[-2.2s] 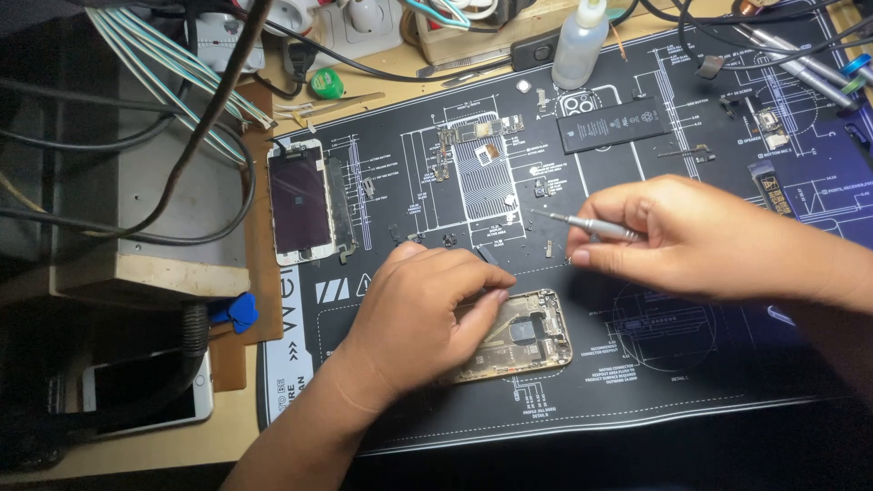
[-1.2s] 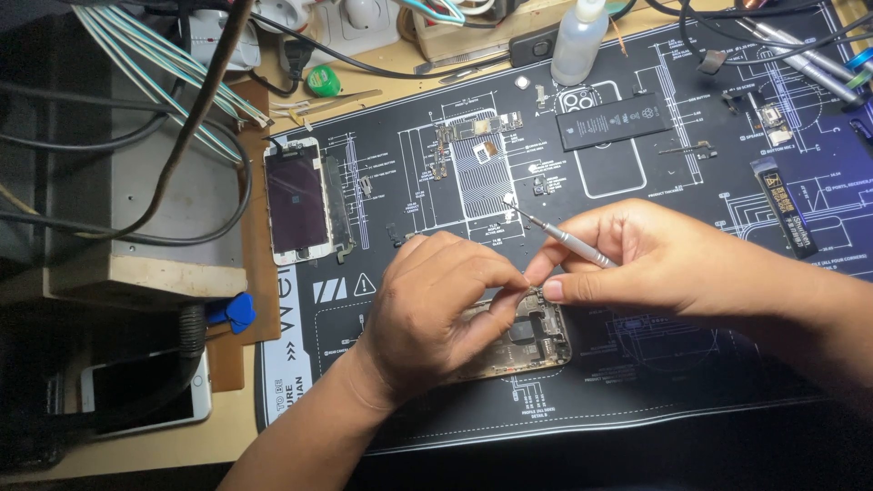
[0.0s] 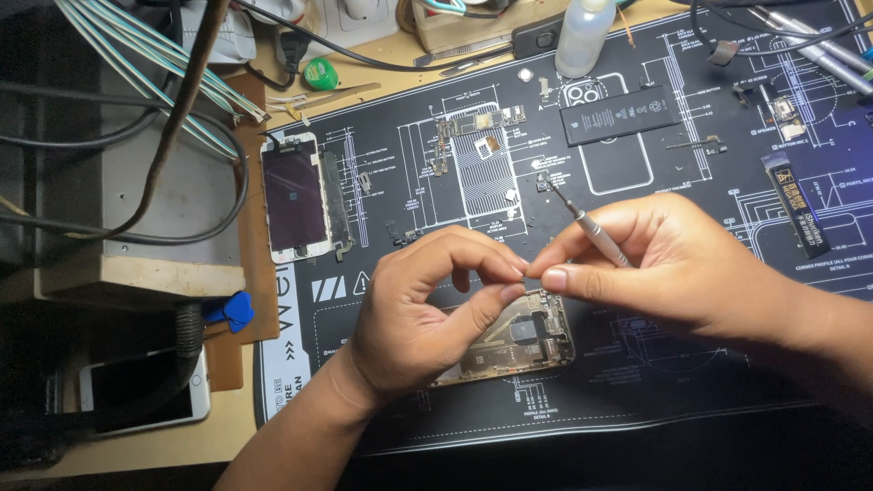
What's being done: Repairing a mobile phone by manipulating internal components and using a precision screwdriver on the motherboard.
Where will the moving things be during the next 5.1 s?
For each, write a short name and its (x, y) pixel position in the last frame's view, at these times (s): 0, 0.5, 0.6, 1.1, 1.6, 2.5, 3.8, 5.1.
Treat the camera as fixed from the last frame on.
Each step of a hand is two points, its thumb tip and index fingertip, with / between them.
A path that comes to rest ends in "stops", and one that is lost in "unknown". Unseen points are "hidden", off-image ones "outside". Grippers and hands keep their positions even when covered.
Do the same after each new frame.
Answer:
silver precision screwdriver with red cap: (606, 244) (632, 206) (629, 209) (611, 228) (563, 277) (550, 275) (558, 273) (560, 294)
left hand: (518, 288)/(511, 282) (514, 301)/(518, 295) (517, 302)/(514, 302) (512, 298)/(519, 298) (510, 297)/(494, 282) (497, 295)/(494, 276) (510, 300)/(507, 298) (509, 298)/(505, 300)
right hand: (547, 284)/(526, 279) (569, 236)/(564, 239) (569, 239)/(557, 238) (563, 260)/(557, 270) (542, 296)/(589, 309) (542, 303)/(552, 300) (542, 300)/(579, 305) (582, 308)/(559, 286)

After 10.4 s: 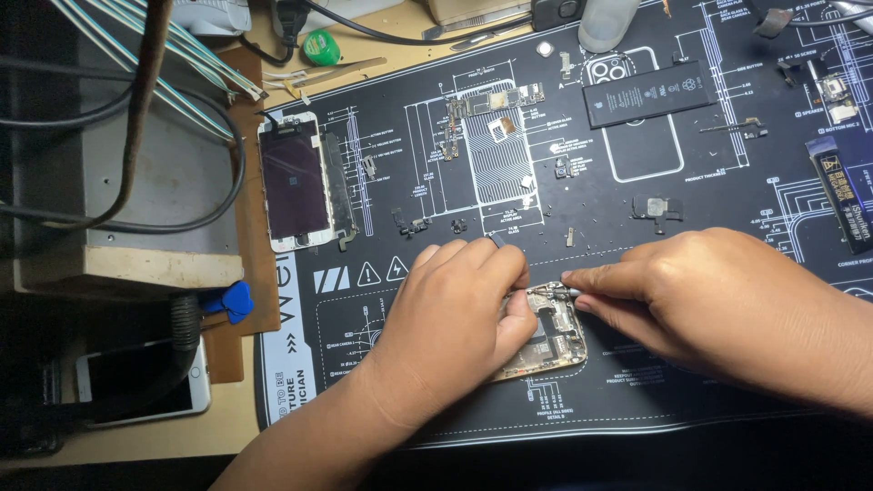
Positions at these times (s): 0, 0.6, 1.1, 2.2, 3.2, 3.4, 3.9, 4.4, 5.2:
silver precision screwdriver with red cap: (573, 292) (571, 292) (571, 293) (566, 294) (686, 238) (633, 240) (589, 254) (585, 273) (588, 280)
right hand: (586, 311)/(568, 284) (586, 309)/(568, 284) (586, 312)/(564, 288) (578, 311)/(558, 284) (681, 251)/(611, 247) (612, 262)/(598, 250) (568, 274)/(565, 269) (558, 292)/(556, 281) (560, 298)/(551, 285)

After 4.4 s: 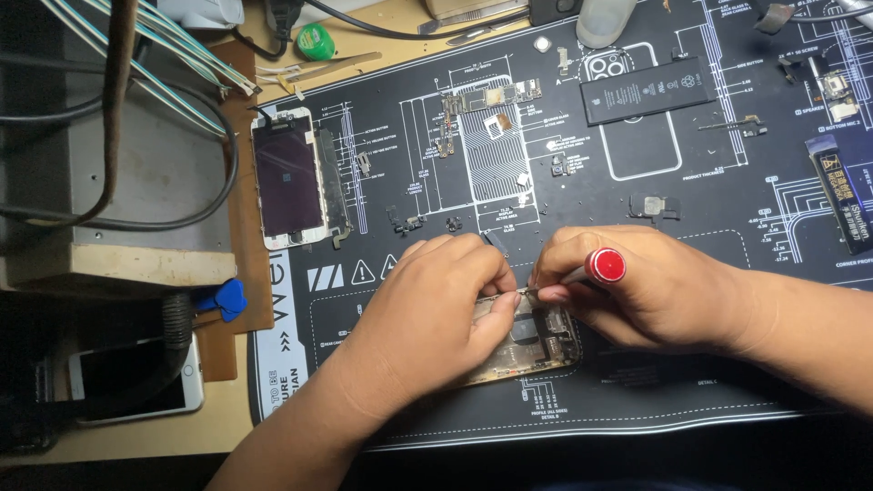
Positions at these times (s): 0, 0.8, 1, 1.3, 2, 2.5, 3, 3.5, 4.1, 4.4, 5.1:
silver precision screwdriver with red cap: (581, 274) (584, 281) (584, 282) (585, 288) (584, 295) (585, 298) (585, 301) (581, 312) (588, 302) stops
left hand: (504, 299)/(499, 300) (516, 302)/(505, 298) (515, 302)/(507, 300) (504, 297)/(499, 302) (513, 303)/(510, 300) (509, 303)/(507, 308) (510, 292)/(498, 299) (494, 303)/(502, 299) (486, 299)/(497, 296) (509, 303)/(501, 303) (509, 298)/(506, 293)
right hand: (554, 292)/(552, 282) (556, 298)/(546, 285) (556, 300)/(547, 287) (557, 304)/(548, 291) (556, 311)/(545, 294) (557, 317)/(542, 294) (560, 316)/(544, 299) stops

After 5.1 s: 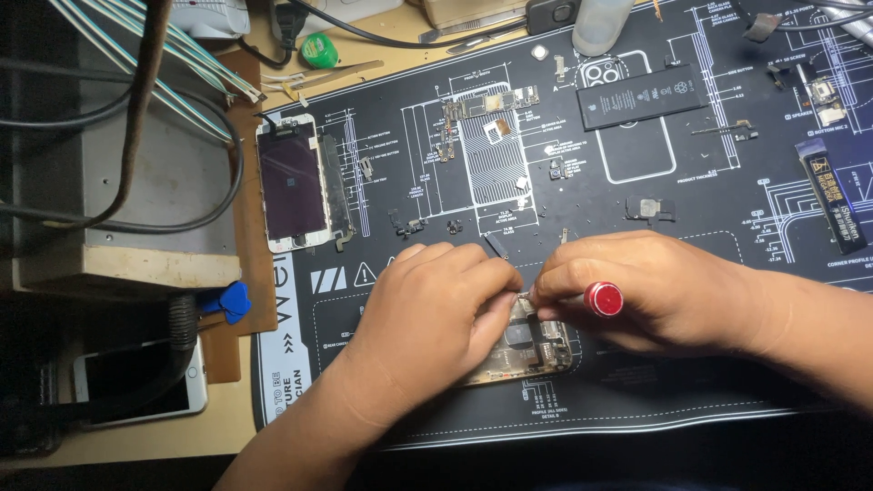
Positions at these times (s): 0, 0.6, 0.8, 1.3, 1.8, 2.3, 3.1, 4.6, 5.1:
silver precision screwdriver with red cap: (581, 297) (580, 296) (580, 298) (581, 298) (582, 283) (578, 278) (575, 276) (625, 212) (688, 207)
open gold phone housing: (509, 345) (505, 341) (505, 341) (506, 342) (505, 338) (505, 339) (504, 338) (509, 322) (521, 345)
left hand: (509, 298)/(506, 293) (490, 304)/(496, 305) (492, 302)/(497, 301) (490, 301)/(507, 291) (494, 302)/(496, 296) (494, 302)/(492, 302) (500, 308)/(497, 300) (505, 293)/(492, 284) (522, 318)/(505, 298)
right hand: (554, 317)/(542, 302) (559, 315)/(543, 300) (557, 315)/(542, 301) (562, 316)/(546, 305) (556, 305)/(543, 287) (555, 303)/(541, 282) (554, 300)/(540, 277) (594, 232)/(587, 224) (658, 227)/(650, 241)

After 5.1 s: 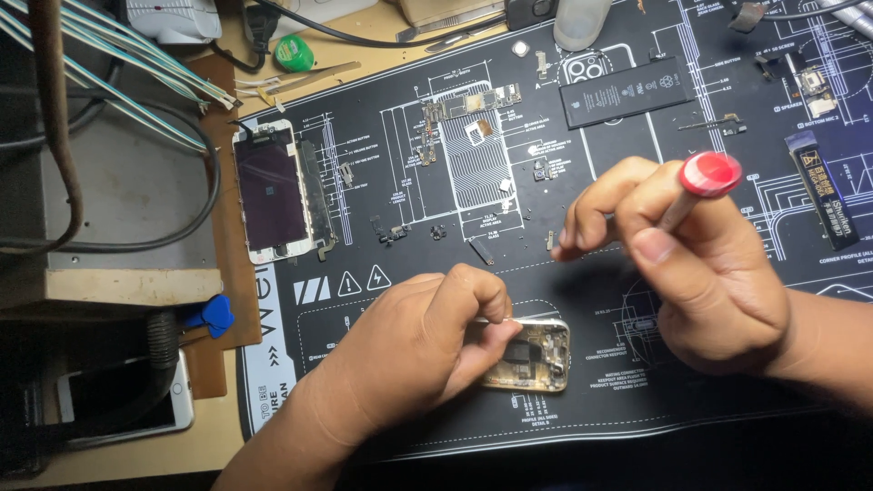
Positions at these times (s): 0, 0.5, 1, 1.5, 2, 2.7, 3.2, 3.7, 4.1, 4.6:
silver precision screwdriver with red cap: (674, 214) (583, 291) (566, 291) (579, 288) (564, 290) (565, 289) (560, 289) (564, 282) (579, 266) (588, 265)
open gold phone housing: (507, 356) (512, 375) (513, 369) (510, 370) (511, 370) (517, 368) (520, 373) (525, 372) (520, 367) (509, 347)
left hand: (508, 328)/(490, 308) (520, 345)/(490, 326) (520, 337)/(485, 320) (519, 337)/(479, 331) (520, 338)/(477, 333) (522, 338)/(475, 331) (522, 339)/(479, 338) (528, 341)/(483, 341) (525, 337)/(485, 340) (498, 321)/(506, 312)
right hand: (643, 235)/(635, 249) (536, 346)/(542, 355) (530, 321)/(559, 337) (556, 326)/(532, 334) (540, 333)/(565, 336) (533, 320)/(564, 332) (527, 325)/(548, 341) (540, 324)/(551, 335) (539, 292)/(561, 322) (554, 301)/(534, 314)

